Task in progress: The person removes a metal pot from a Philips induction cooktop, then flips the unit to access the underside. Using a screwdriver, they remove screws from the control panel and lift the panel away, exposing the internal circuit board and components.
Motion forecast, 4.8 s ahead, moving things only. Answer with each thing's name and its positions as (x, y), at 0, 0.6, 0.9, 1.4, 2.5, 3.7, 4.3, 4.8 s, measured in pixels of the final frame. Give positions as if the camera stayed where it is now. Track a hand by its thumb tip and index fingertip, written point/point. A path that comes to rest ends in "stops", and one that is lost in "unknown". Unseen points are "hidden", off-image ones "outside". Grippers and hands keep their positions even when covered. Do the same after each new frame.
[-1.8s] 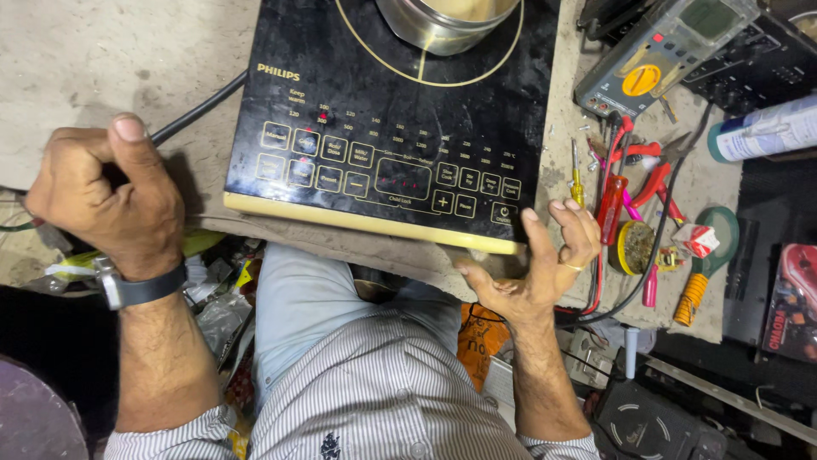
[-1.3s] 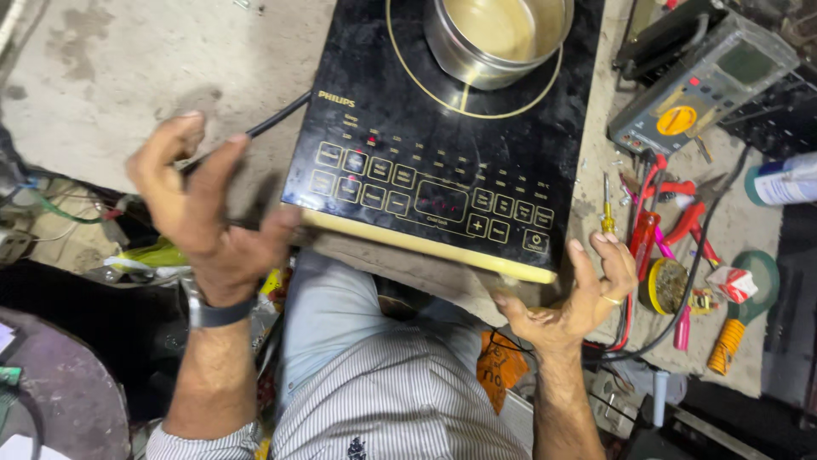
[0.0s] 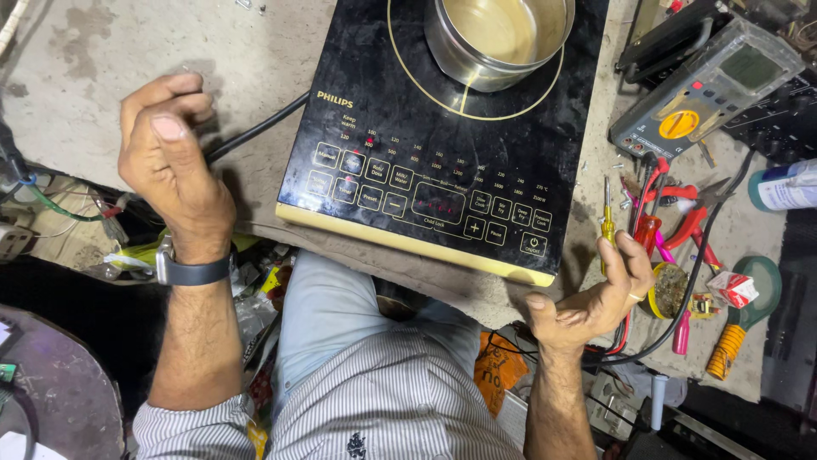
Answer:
steel pot: (499, 33) (499, 33) (499, 33) outside outside outside outside outside
left hand: (167, 113)/(205, 97) (223, 110)/(220, 118) (237, 108)/(226, 114) (245, 113)/(233, 107) (238, 105)/(227, 100) (238, 103)/(228, 99) (239, 100)/(229, 96) (229, 98)/(220, 92)
right hand: (527, 295)/(602, 241) (565, 265)/(611, 233) (621, 158)/(636, 144) (543, 64)/(543, 38) (535, 73)/(541, 49) (541, 73)/(548, 38) (542, 70)/(547, 38) (535, 53)/(546, 32)

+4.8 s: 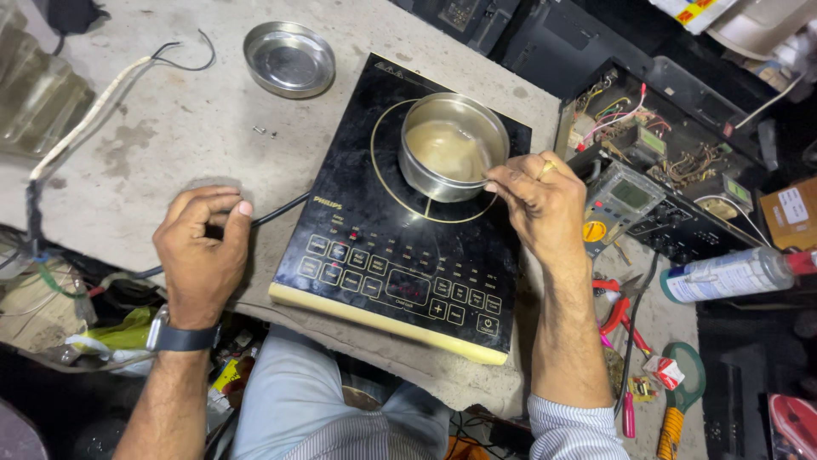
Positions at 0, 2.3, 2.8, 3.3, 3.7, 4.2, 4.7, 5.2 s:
steel pot: (453, 147) hidden hidden hidden (291, 102) stops
black and cream cooktop top panel: (415, 207) (415, 207) (415, 207) (415, 207) (415, 210) (417, 218) (424, 203) (460, 198)
black power cord: (272, 215) hidden (212, 228) (190, 235) (214, 250) stops
right hand: (484, 184)/(489, 172) (581, 361)/(591, 354) (552, 364)/(566, 356) (537, 363)/(532, 331) (521, 308)/(505, 272) (490, 333)/(517, 282) (500, 341)/(529, 285) (563, 344)/(575, 276)

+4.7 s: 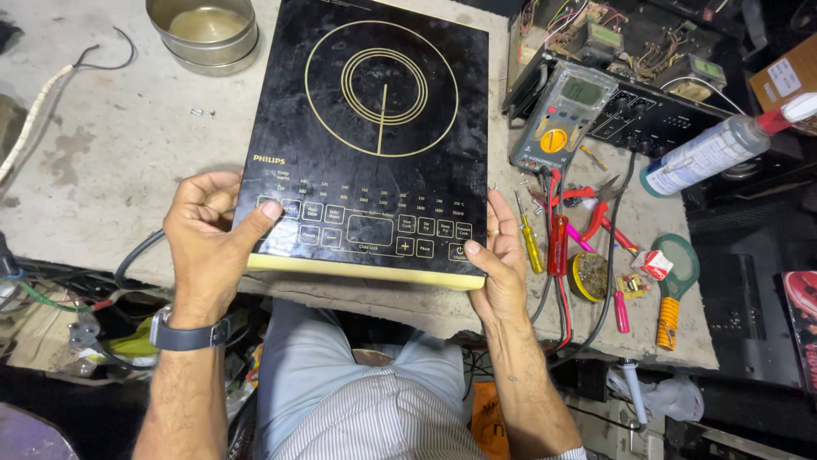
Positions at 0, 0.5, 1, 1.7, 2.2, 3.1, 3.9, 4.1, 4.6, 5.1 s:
black and cream cooktop top panel: (374, 138) (392, 112) (548, 222) (566, 117) (558, 106) (566, 109) (565, 48) (479, 81) (383, 129) (371, 135)
left hand: (271, 204)/(238, 178) (273, 179)/(242, 114) (653, 99)/(629, 91) (478, 80)/(488, 65) (447, 122)/(451, 121) (455, 122)/(464, 111) (467, 280)/(464, 207) (369, 279)/(368, 214) (283, 233)/(293, 190) (280, 235)/(246, 184)
right hand: (467, 246)/(489, 191) (523, 231)/(529, 169) (558, 218)/(538, 206) (551, 169)/(691, 121) (549, 173)/(674, 129) (597, 160)/(698, 134) (751, 117)/outside (593, 167)/(727, 155) (474, 232)/(519, 221) (524, 260)/(540, 251)

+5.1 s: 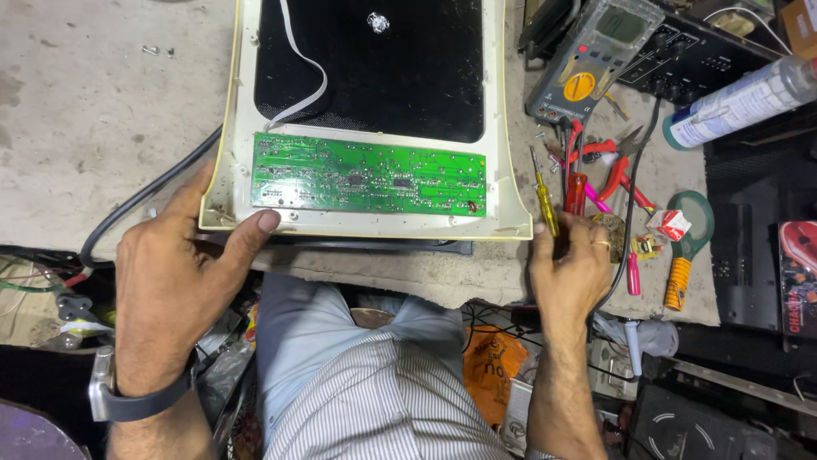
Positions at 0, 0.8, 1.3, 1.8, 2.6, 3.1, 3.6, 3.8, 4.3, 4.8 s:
yellow screwdriver: (544, 198) (544, 198) (544, 198) (546, 191) (607, 208) (547, 202) (538, 199) (535, 200) (521, 203) (516, 207)
left hand: (274, 215)/(226, 153) (166, 235)/(145, 214) (212, 275)/(168, 247) (221, 269)/(172, 253) (269, 267)/(214, 240) (271, 266)/(217, 235) stops
right hand: (543, 228)/(560, 217) (615, 216)/(619, 220) (594, 214)/(601, 209) (546, 214)/(566, 217) (647, 209)/(677, 200) (573, 203)/(598, 194) (562, 197)/(585, 189) (559, 196)/(581, 187) (535, 195)/(557, 187) (531, 204)/(551, 195)

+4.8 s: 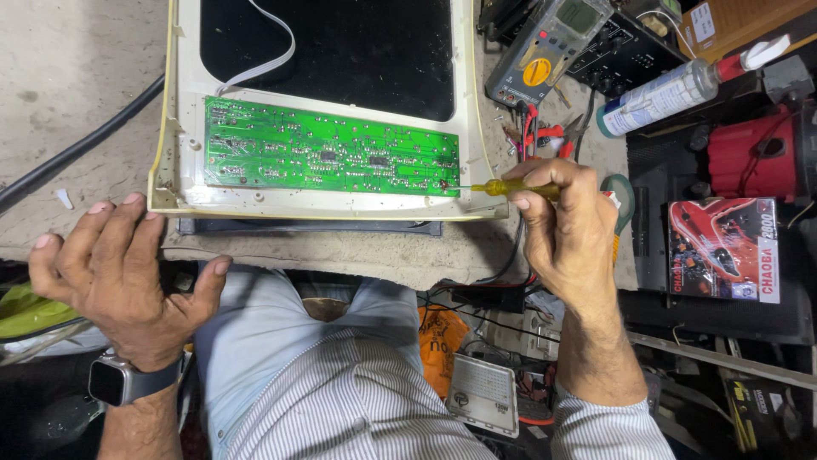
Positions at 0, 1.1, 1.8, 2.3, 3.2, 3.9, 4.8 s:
yellow screwdriver: (506, 188) (513, 191) (510, 204) (517, 206) (522, 212) stops
left hand: (225, 253)/(155, 218) (221, 254)/(155, 219) (221, 259)/(154, 220) (123, 275)/(84, 269) (303, 202)/(296, 194) (430, 183)/(434, 179) (425, 178)/(436, 180)
right hand: (517, 185)/(537, 177) (527, 187)/(548, 181) (521, 206)/(546, 203) (518, 207)/(546, 204) (524, 215)/(547, 212) stops

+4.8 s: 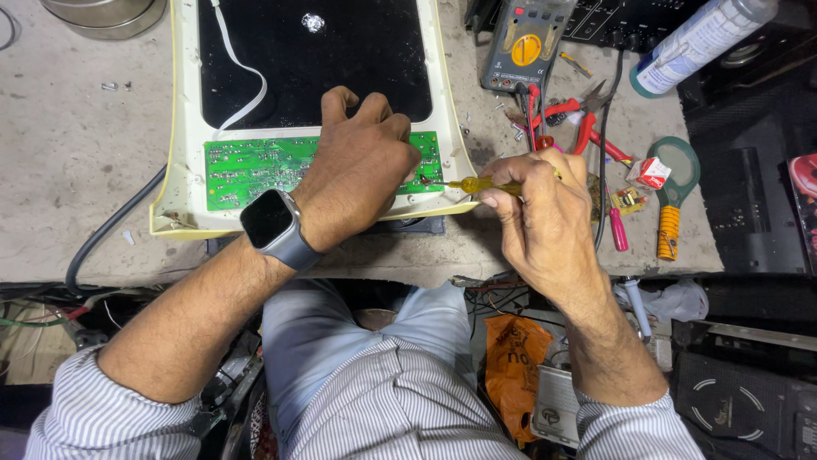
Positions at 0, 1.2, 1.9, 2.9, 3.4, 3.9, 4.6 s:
yellow screwdriver: (477, 185) (478, 187) (479, 185) (584, 184) (635, 184) (574, 173) (500, 182)
left hand: (395, 171)/(408, 172) (406, 153)/(415, 147) (410, 162)/(409, 159) outside unknown
right hand: (484, 188)/(503, 179) (484, 191)/(503, 182) (485, 190)/(505, 179) (642, 83)/(656, 86) (679, 192)/(686, 192) (604, 175)/(629, 171) (488, 227)/(512, 209)

